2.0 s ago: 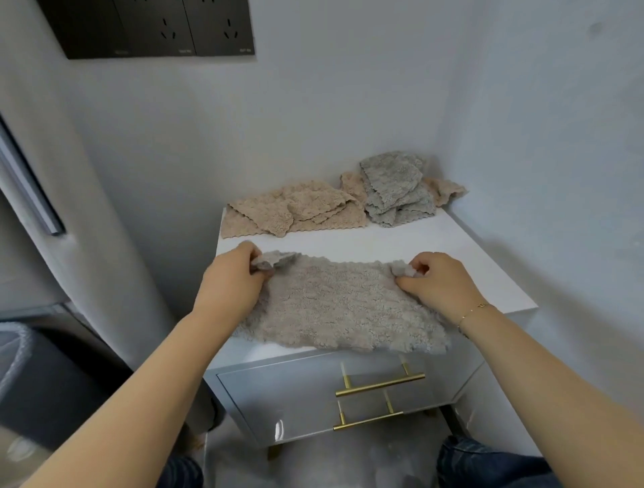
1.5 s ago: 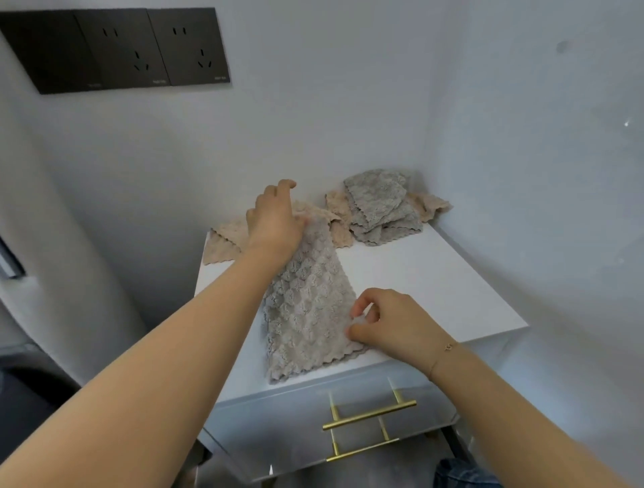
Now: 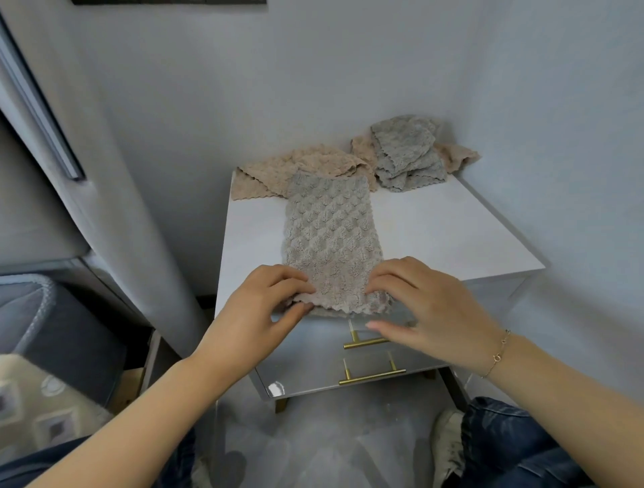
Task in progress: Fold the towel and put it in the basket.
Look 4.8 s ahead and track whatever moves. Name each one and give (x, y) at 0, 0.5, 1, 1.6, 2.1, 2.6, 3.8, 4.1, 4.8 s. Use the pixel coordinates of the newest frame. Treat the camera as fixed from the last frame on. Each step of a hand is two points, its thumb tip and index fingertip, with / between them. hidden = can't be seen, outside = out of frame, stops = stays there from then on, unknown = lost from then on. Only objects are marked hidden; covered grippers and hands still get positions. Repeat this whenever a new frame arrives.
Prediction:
grey textured towel: (332, 241) (338, 245) (336, 246) (334, 240) (333, 240) (334, 253) (330, 248) (334, 256) (340, 261)
left hand: (310, 303)/(315, 290) (302, 307)/(317, 290) (304, 303)/(307, 296) (300, 274)/(294, 273) (307, 299)/(319, 282) (317, 306)/(322, 295) (315, 303)/(313, 273) (305, 306)/(313, 282) (310, 269)/(300, 285)
right hand: (369, 312)/(370, 294) (388, 301)/(383, 302) (382, 298)/(366, 292) (367, 274)/(376, 271) (372, 286)/(358, 278) (376, 299)/(376, 289) (368, 292)/(358, 270) (378, 299)/(364, 278) (373, 277)/(402, 296)

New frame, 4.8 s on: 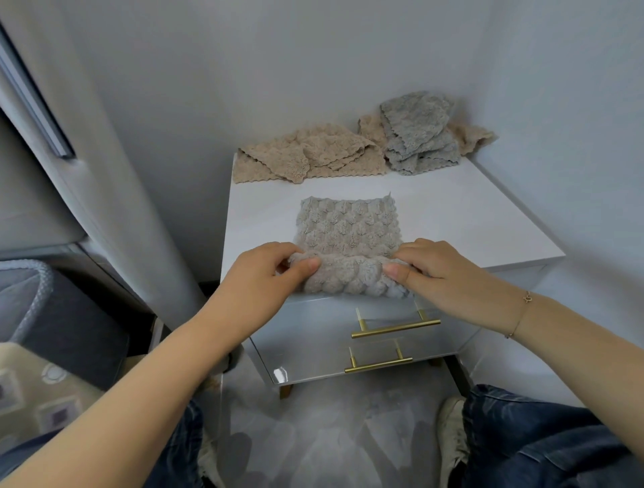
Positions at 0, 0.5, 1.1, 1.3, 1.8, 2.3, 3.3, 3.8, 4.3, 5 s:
grey textured towel: (349, 249) (349, 246) (351, 254) (349, 257) (346, 252) (343, 248) (345, 268) (340, 253) (338, 246) (531, 369)
left hand: (318, 257)/(306, 273) (314, 252)/(327, 257) (321, 296)/(326, 266) (325, 299)/(331, 273) (320, 261)/(313, 251) (315, 245)/(310, 228) (321, 282)/(305, 274) (316, 231)/(281, 259) (328, 235)/(306, 239) (526, 325)/(500, 299)
right hand: (384, 265)/(415, 285) (384, 252)/(373, 252) (383, 290)/(383, 260) (389, 288)/(382, 267) (385, 246)/(383, 242) (384, 235)/(372, 231) (372, 271)/(364, 256) (369, 226)/(363, 226) (346, 261)/(351, 243) (536, 397)/(500, 337)

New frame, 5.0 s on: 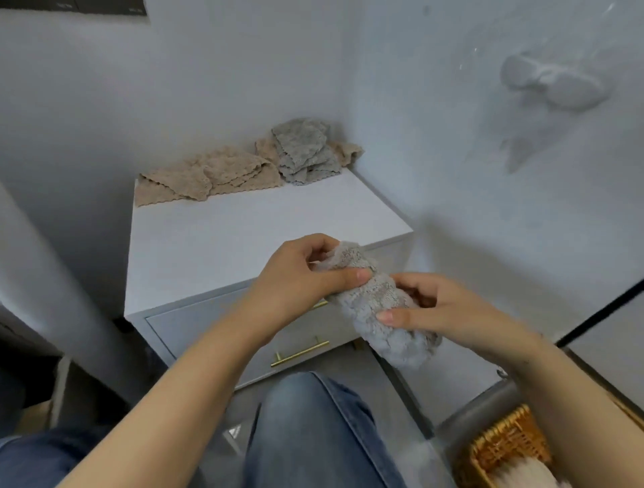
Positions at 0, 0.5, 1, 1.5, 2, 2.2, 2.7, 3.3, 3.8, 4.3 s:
grey textured towel: (378, 305) (611, 460) outside (564, 438) (551, 441) (580, 429) (555, 441) (563, 452) (562, 456) (574, 457)
left hand: (368, 274)/(356, 262) (615, 415)/(579, 385) (595, 441)/(585, 426) (520, 452)/(511, 418) (530, 454)/(510, 419) (531, 454)/(511, 419) stops
right hand: (380, 321)/(364, 290) (606, 467)/(574, 425) outside (568, 436)/(581, 448) (553, 433)/(558, 451) (580, 425)/(587, 435) (558, 440)/(576, 442) (578, 452)/(578, 451) (573, 466)/(574, 434) outside

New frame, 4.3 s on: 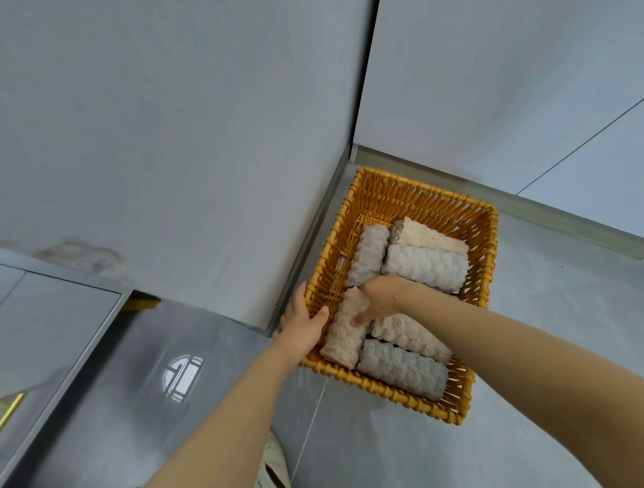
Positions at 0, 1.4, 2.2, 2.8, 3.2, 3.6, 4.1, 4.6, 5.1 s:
left hand: (330, 301)/(306, 277) (338, 331)/(342, 310) (324, 344)/(341, 329) unknown
right hand: (350, 322)/(370, 300) (440, 278)/(431, 250) (394, 336)/(380, 319) unknown

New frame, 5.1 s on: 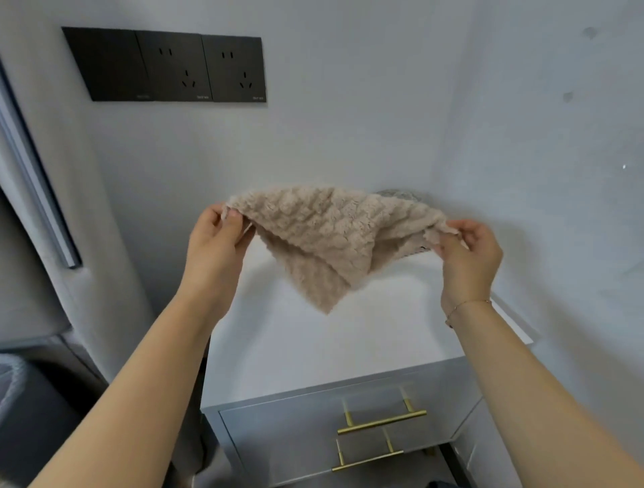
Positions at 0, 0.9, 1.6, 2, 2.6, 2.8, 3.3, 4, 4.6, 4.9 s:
beige textured towel: (330, 236) (321, 296) (337, 311) (337, 292) (341, 341) (341, 345) (347, 336) (322, 321) (308, 312) (297, 317)
left hand: (237, 210)/(247, 211) (331, 339)/(330, 336) (232, 309)/(260, 303) (256, 310)/(259, 303) (268, 305)/(248, 330) (265, 309)/(248, 310) (269, 294)/(251, 302) (292, 259)/(297, 236) (309, 392)/(316, 372) (246, 386)/(270, 362)
right hand: (442, 233)/(447, 224) (388, 303)/(376, 294) (415, 287)/(428, 299) (435, 278)/(426, 272) (416, 304)/(439, 324) (409, 313)/(436, 320) (412, 302)/(423, 309) (372, 328)/(391, 330) (368, 373)/(351, 344) (330, 382)/(327, 367)

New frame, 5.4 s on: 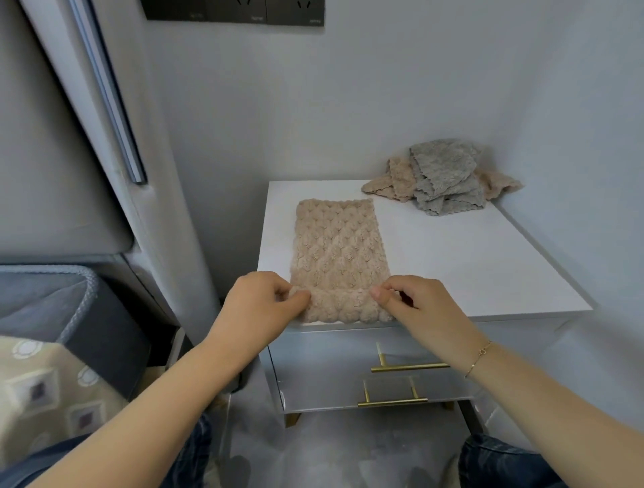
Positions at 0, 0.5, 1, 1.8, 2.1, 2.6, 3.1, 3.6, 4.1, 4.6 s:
beige textured towel: (339, 262) (339, 261) (342, 267) (339, 262) (346, 278) (347, 276) (344, 269) (353, 297) (350, 286) (349, 287)
left hand: (310, 288)/(279, 308) (314, 314)/(322, 300) (321, 311)/(316, 301) (323, 301)/(329, 286) (315, 332)/(330, 304) (313, 285)/(304, 305) (315, 289)/(322, 278) (324, 332)/(326, 306) (322, 276)/(299, 289) (318, 282)/(306, 286)
right hand: (371, 289)/(386, 312) (370, 324)/(360, 300) (376, 310)/(392, 317) (374, 304)/(361, 284) (383, 328)/(372, 291) (380, 286)/(402, 312) (381, 288)/(372, 281) (386, 329)/(380, 305) (374, 276)/(415, 292) (376, 277)/(386, 278)

